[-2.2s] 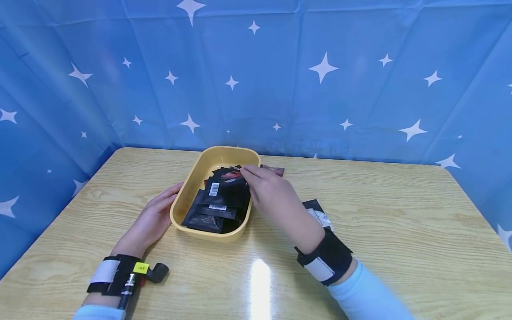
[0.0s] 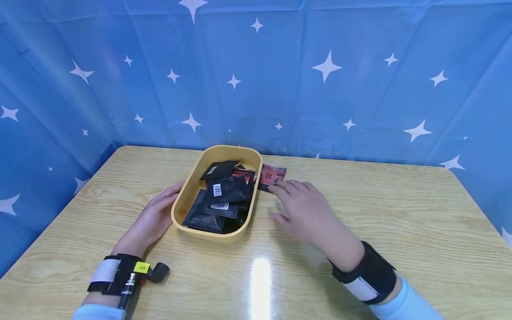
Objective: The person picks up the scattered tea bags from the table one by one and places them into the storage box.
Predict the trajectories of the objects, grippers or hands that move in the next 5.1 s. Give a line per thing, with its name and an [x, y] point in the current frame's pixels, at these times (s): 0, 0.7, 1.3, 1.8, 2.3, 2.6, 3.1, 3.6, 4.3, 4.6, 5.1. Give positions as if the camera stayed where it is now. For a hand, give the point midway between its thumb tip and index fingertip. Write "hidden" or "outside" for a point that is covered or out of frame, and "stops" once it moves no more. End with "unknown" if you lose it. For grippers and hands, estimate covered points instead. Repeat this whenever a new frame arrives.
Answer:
black tea bag with white and blue print: [315, 219] [315, 219] [309, 221] [307, 219] [308, 207] [300, 196] [282, 174] [248, 168] [242, 168] [240, 168] [236, 168]
right hand: [269, 201] [306, 212] [302, 216] [304, 214] [305, 199] [302, 192] [284, 172] [256, 164] [220, 173] [221, 175] [254, 158]

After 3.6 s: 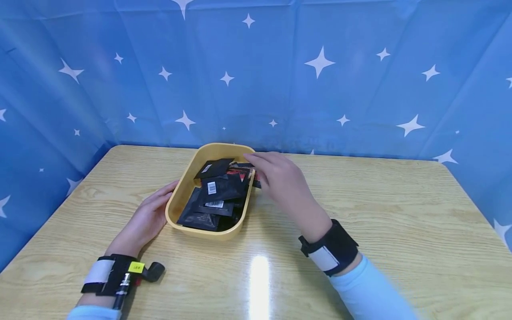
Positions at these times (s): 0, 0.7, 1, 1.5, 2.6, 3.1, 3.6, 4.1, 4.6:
black tea bag with white and blue print: [242, 165] [236, 165] [234, 165] stops
black tea bag with red print: [257, 180] [257, 180] [257, 180] hidden [262, 179] [263, 177] [265, 169] [257, 151] [205, 181]
right hand: [250, 162] [215, 172] [215, 173] [249, 155] [266, 181] [267, 181] [272, 163] [264, 142] [215, 187]

